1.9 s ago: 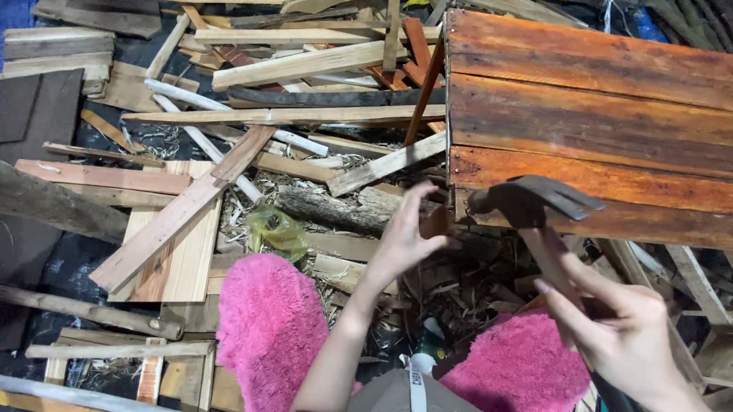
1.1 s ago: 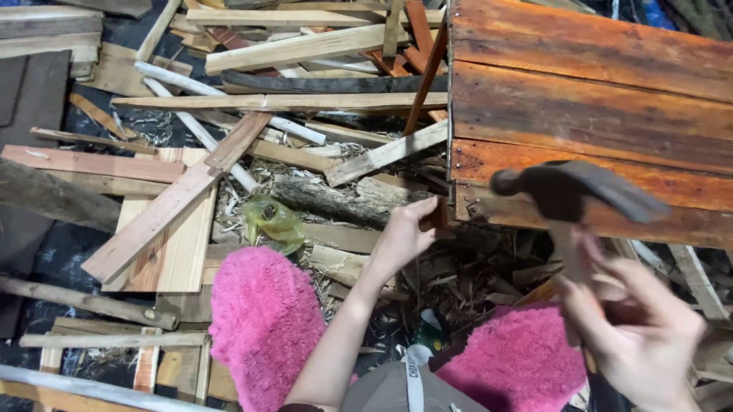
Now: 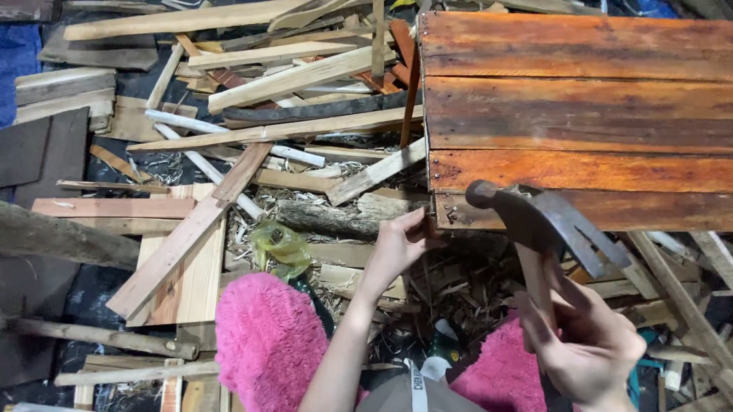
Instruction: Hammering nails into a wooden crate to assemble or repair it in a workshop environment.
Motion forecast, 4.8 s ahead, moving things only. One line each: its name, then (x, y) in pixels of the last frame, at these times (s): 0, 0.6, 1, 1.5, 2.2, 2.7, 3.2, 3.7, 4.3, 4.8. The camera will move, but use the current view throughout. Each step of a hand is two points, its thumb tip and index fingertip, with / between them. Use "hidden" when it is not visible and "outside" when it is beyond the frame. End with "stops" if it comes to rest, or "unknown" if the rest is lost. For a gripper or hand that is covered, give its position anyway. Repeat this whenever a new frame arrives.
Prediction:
claw hammer: (538, 265) (531, 243) (542, 241) (513, 257) (542, 254) (504, 254) (535, 248) (537, 256) (546, 254) (543, 264)
right hand: (525, 307)/(548, 269) (528, 290)/(537, 246) (541, 291)/(548, 249) (524, 298)/(536, 257) (537, 296)/(561, 247) (508, 299)/(509, 258) (532, 300)/(539, 248) (529, 306)/(547, 259) (540, 303)/(557, 269) (526, 312)/(546, 270)

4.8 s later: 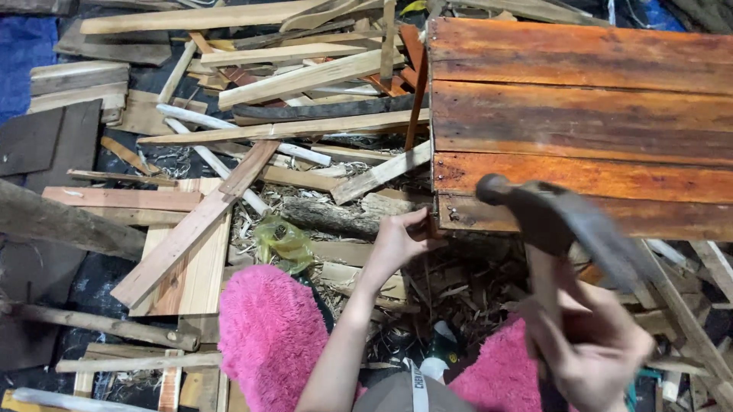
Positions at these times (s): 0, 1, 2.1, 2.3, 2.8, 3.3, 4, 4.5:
claw hammer: (545, 269) (515, 257) (591, 271) (502, 255) (518, 249) (524, 246) (627, 270) (595, 257)
right hand: (526, 316)/(547, 275) (520, 312)/(530, 262) (556, 311)/(555, 324) (515, 299)/(511, 259) (529, 294)/(533, 250) (533, 293)/(536, 250) (589, 310)/(606, 272) (573, 304)/(581, 284)

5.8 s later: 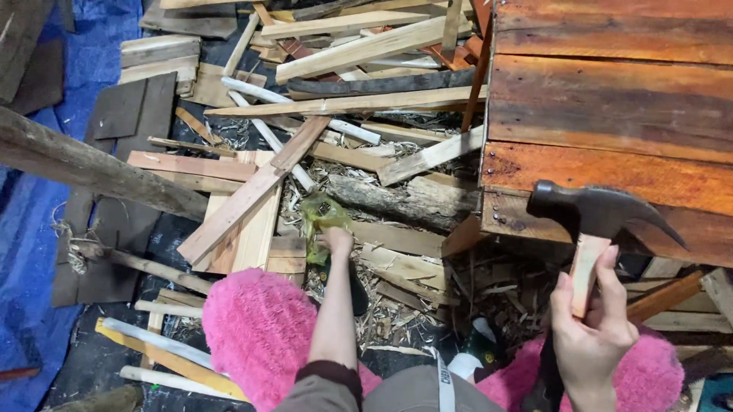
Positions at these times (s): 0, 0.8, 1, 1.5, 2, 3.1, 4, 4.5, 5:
claw hammer: (589, 257) (610, 269) (603, 269) (614, 277) (620, 277) (616, 264) (614, 270) (607, 270) (600, 267)
yellow-green plastic bag: (323, 221) (345, 229) (340, 236) (339, 227) stops
left hand: (342, 230)/(329, 232) (357, 220)/(365, 210) (339, 226)/(338, 218) (337, 230)/(325, 223) (337, 230)/(333, 230) (339, 225)/(337, 228) (394, 229)/(399, 227) (453, 217)/(467, 206) (512, 195)/(513, 191)
right hand: (568, 282)/(608, 256) (583, 294)/(631, 268) (578, 299)/(623, 273) (587, 309)/(634, 280) (590, 313)/(640, 280) (586, 301)/(635, 267) (587, 304)/(633, 273) (580, 301)/(623, 269) (576, 299)/(618, 269)

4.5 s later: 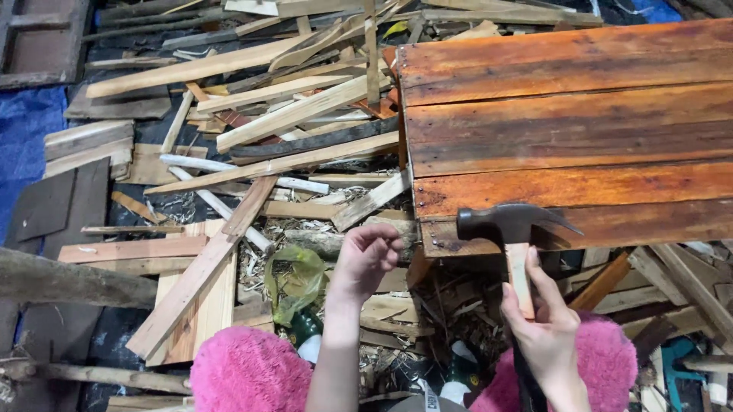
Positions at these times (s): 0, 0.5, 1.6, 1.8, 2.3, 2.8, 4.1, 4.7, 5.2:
claw hammer: (519, 263) (514, 261) (512, 265) (513, 265) (514, 266) (510, 265) (491, 246) (493, 249) (478, 243)
left hand: (384, 244)/(395, 233) (428, 217)/(428, 213) (426, 217)/(424, 211) (429, 220)/(426, 211) (430, 219)/(427, 209) (432, 223)/(428, 214) (429, 219)/(421, 226) (434, 224)/(431, 222) (428, 224)/(425, 225)
right hand: (507, 295)/(529, 259) (504, 294)/(526, 260) (500, 296)/(526, 259) (500, 296)/(527, 260) (499, 296)/(528, 259) (509, 325)/(522, 253) (501, 318)/(505, 265) (506, 320)/(513, 273) (508, 314)/(498, 263)

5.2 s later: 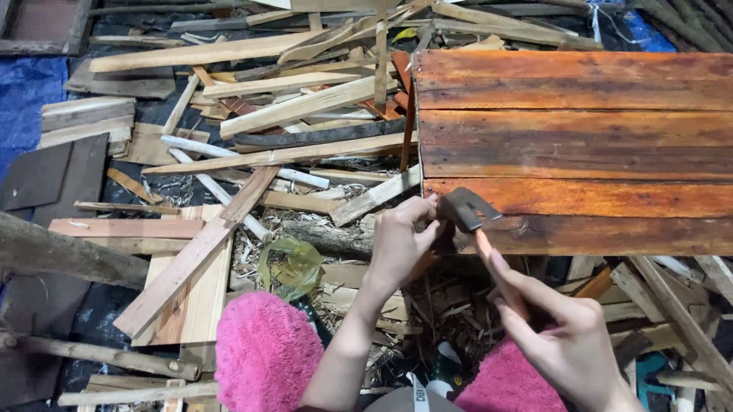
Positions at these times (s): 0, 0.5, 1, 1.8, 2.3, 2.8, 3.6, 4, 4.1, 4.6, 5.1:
claw hammer: (486, 247) (487, 253) (511, 261) (544, 277) (496, 242) (508, 244) (497, 243) (509, 251) (503, 254) (509, 242) (495, 245)
left hand: (436, 226)/(433, 227) (440, 231)/(438, 213) (445, 228)/(438, 230) (442, 222)/(437, 228) (437, 226)/(435, 223) (442, 227)/(437, 226) (438, 230)/(435, 222) (444, 223)/(439, 211) (440, 223)/(440, 222) (441, 221)/(436, 228) (435, 223)/(434, 219)
right hand: (510, 318)/(504, 268) (505, 325)/(511, 278) (515, 323)/(519, 280) (522, 298)/(521, 291) (497, 275)/(487, 230) (499, 275)/(490, 229) (497, 267)/(488, 225) (505, 281)/(497, 247) (499, 281)/(493, 246) (498, 269)/(494, 219) (492, 270)/(483, 217)

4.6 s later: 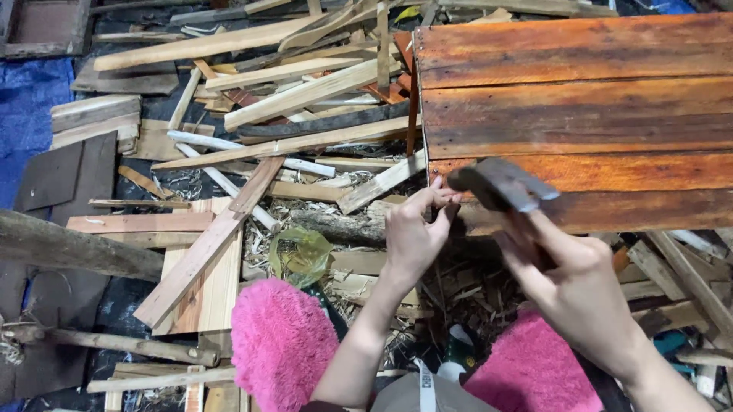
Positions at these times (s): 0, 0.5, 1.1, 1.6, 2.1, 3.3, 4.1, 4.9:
claw hammer: (519, 224) (504, 228) (505, 230) (523, 233) (525, 230) (526, 246) (530, 248) (520, 253)
left hand: (448, 206)/(443, 214) (442, 209)/(440, 205) (439, 208)/(440, 195) (443, 202)/(438, 208) (442, 208)/(439, 216) (450, 211)/(453, 196) (443, 198)/(439, 192) (446, 193)/(438, 200)
right hand: (508, 253)/(503, 201) (502, 254)/(491, 200) (501, 257)/(495, 206) (511, 258)/(502, 221) (504, 250)/(501, 216) (515, 259)/(530, 228) (516, 249)/(530, 241) (509, 254)/(524, 245)

